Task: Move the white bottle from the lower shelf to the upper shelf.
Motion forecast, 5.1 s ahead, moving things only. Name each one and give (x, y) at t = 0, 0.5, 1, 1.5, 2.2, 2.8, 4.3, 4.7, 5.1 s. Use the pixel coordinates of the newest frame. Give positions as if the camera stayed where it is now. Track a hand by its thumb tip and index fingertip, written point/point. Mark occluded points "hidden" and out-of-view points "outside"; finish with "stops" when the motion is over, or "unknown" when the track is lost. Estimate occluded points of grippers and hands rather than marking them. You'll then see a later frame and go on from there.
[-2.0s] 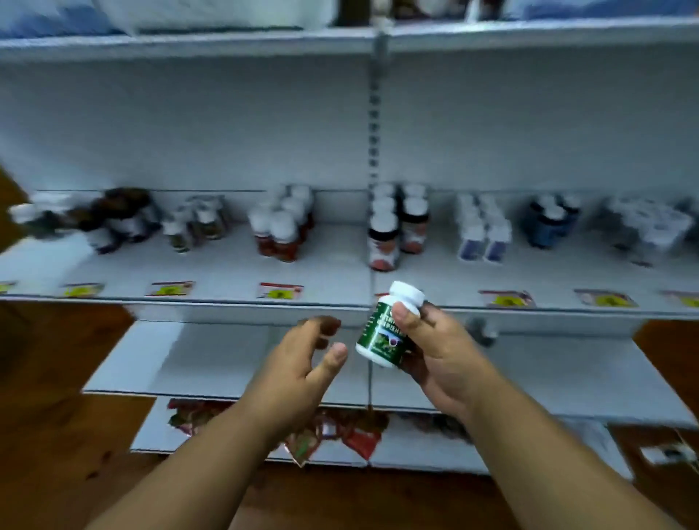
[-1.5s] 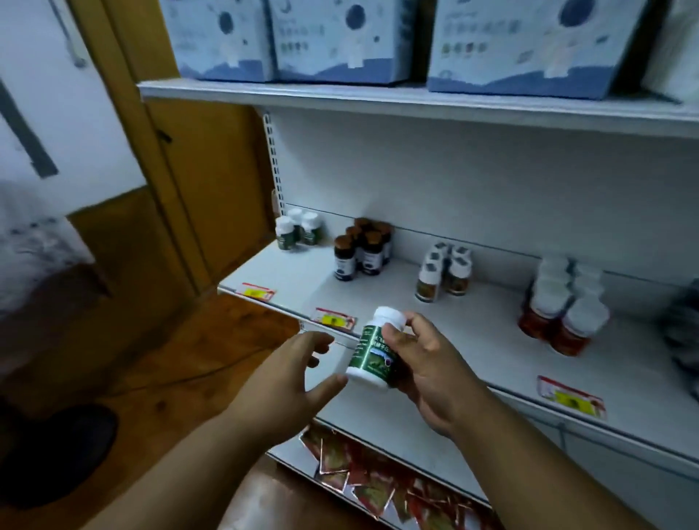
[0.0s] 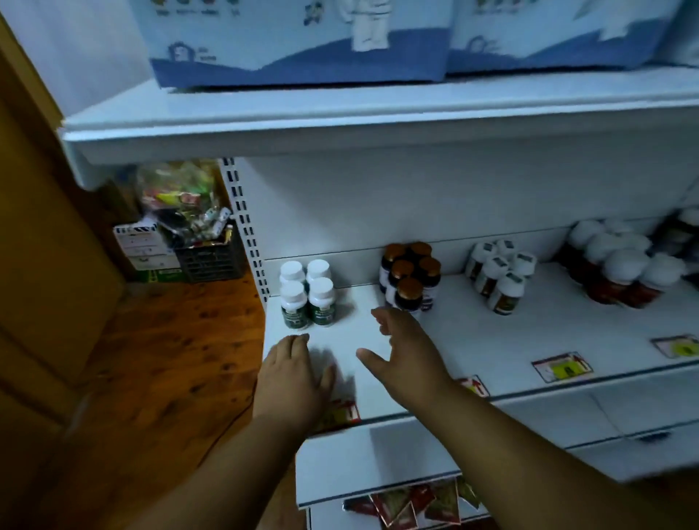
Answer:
white bottle with green label: (673, 338) (673, 338) (673, 338) (673, 338) (674, 333) outside (321, 323) (289, 321) (287, 325)
left hand: (337, 357)/(307, 327) outside outside outside (677, 353)/(666, 333) outside (336, 349)/(278, 320) (305, 342)/(276, 305) (279, 348)/(274, 309)
right hand: (359, 350)/(374, 311) outside outside outside (681, 336)/(684, 331) outside (315, 334)/(313, 298) (283, 330)/(289, 288) (308, 335)/(324, 299)

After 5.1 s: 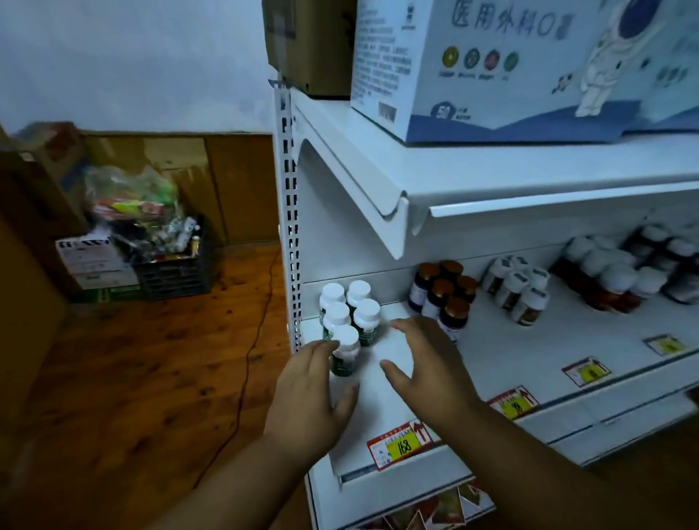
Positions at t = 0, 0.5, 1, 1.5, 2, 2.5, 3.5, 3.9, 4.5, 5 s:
left hand: (358, 380)/(339, 339) (680, 441)/(672, 378) outside outside outside outside outside outside outside outside
right hand: (381, 364)/(390, 325) outside outside outside outside outside outside outside outside outside

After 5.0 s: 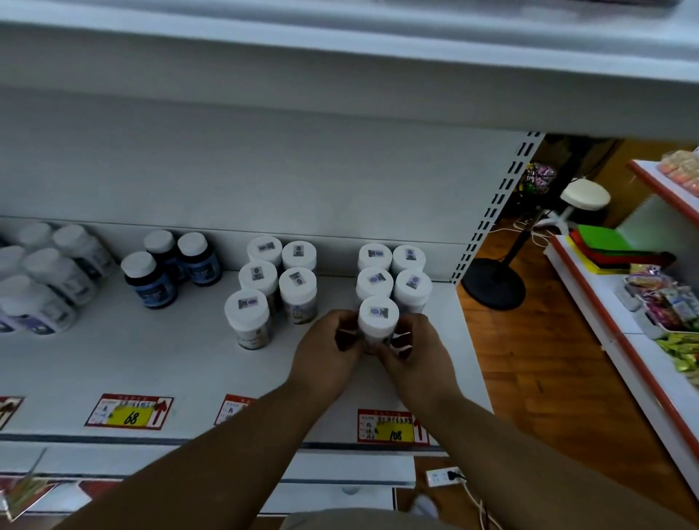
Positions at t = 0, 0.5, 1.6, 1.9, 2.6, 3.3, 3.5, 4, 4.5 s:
left hand: (371, 343)/(364, 319) (391, 348)/(371, 297) (314, 376)/(306, 346) (252, 356)/(220, 302) (262, 344)/(257, 285) (253, 346)/(240, 300) (250, 340)/(243, 309) (244, 267)/(257, 266) (241, 272)/(250, 264)
right hand: (372, 342)/(390, 320) (385, 338)/(406, 312) (315, 370)/(328, 357) (283, 333)/(296, 307) (277, 302)/(277, 282) (270, 334)/(289, 309) (243, 333)/(263, 316) (297, 260)/(303, 255) (301, 264)/(309, 262)

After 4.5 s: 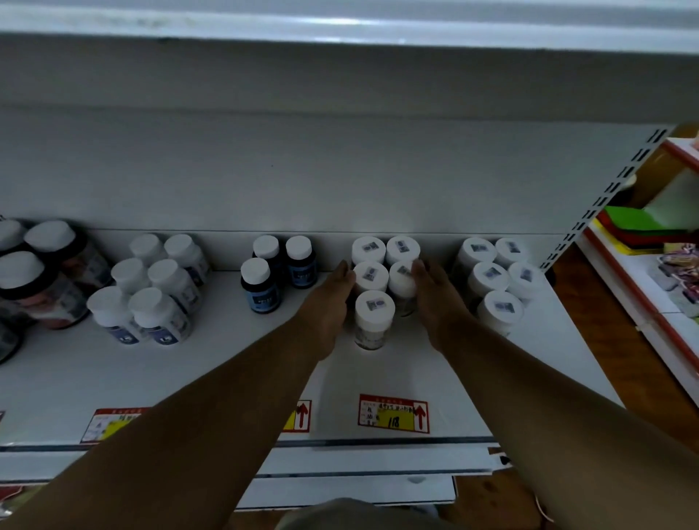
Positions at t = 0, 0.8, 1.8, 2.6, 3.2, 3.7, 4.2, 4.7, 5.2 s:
left hand: (354, 273)/(352, 264) (365, 336)/(358, 317) (272, 306)/(266, 280) (251, 339)/(241, 295) (117, 363)/(103, 339) (133, 330)/(140, 315) (107, 290)/(138, 284) (122, 254)/(150, 266) (78, 281)/(114, 278)
right hand: (414, 263)/(412, 260) (366, 338)/(389, 321) (291, 289)/(303, 272) (265, 323)/(265, 318) (141, 343)/(169, 314) (131, 329)/(174, 300) (172, 273)/(191, 268) (176, 256)/(178, 262) (183, 280)/(198, 272)

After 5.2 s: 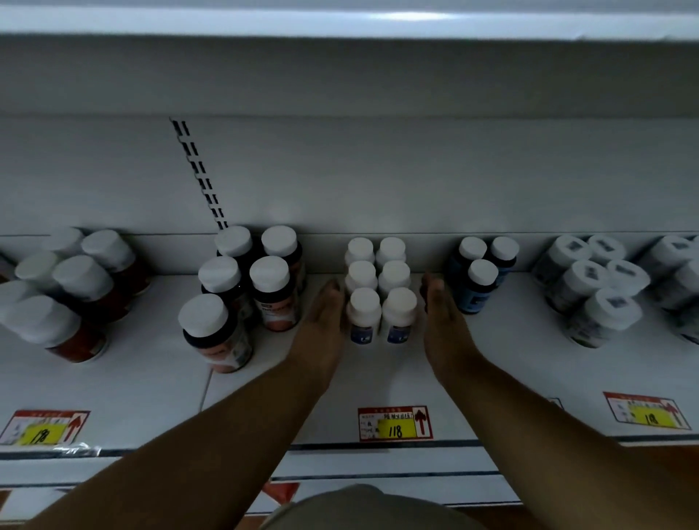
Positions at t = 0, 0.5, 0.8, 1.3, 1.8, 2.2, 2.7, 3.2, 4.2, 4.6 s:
left hand: (338, 284)/(346, 281) (280, 392)/(276, 363) (223, 386)/(212, 369) (238, 346)/(229, 308) (204, 288)/(212, 274) (208, 297)/(217, 283) (213, 357)/(207, 331) (151, 400)/(142, 376) (37, 341)/(28, 299) outside/(33, 283)
right hand: (435, 281)/(422, 273) (344, 392)/(344, 361) (281, 374)/(290, 347) (243, 312)/(259, 294) (258, 323)/(274, 273) (256, 320)/(274, 278) (212, 359)/(241, 327) (168, 398)/(190, 387) (30, 344)/(50, 301) outside/(46, 279)

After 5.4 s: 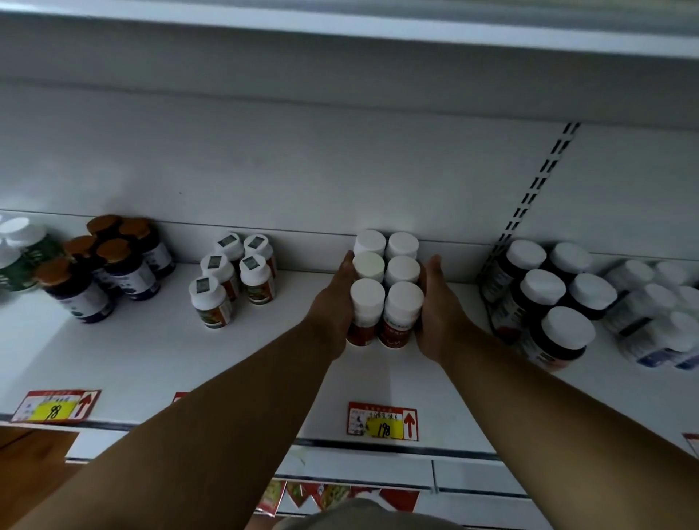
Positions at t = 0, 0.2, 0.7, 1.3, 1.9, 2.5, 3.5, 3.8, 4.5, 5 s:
left hand: (358, 255)/(370, 271) (359, 254)/(371, 272) (329, 302)/(333, 286) (278, 362)/(284, 332) (164, 322)/(173, 306) (228, 313)/(233, 252) (217, 319)/(202, 274) (204, 315)/(204, 301) (108, 348)/(101, 327) (70, 301)/(70, 263)
right hand: (429, 259)/(393, 264) (431, 260)/(394, 264) (448, 311)/(435, 308) (372, 361)/(362, 333) (234, 315)/(240, 297) (244, 258)/(246, 259) (241, 311)/(266, 282) (210, 314)/(225, 302) (130, 347)/(141, 333) (105, 302)/(142, 274)

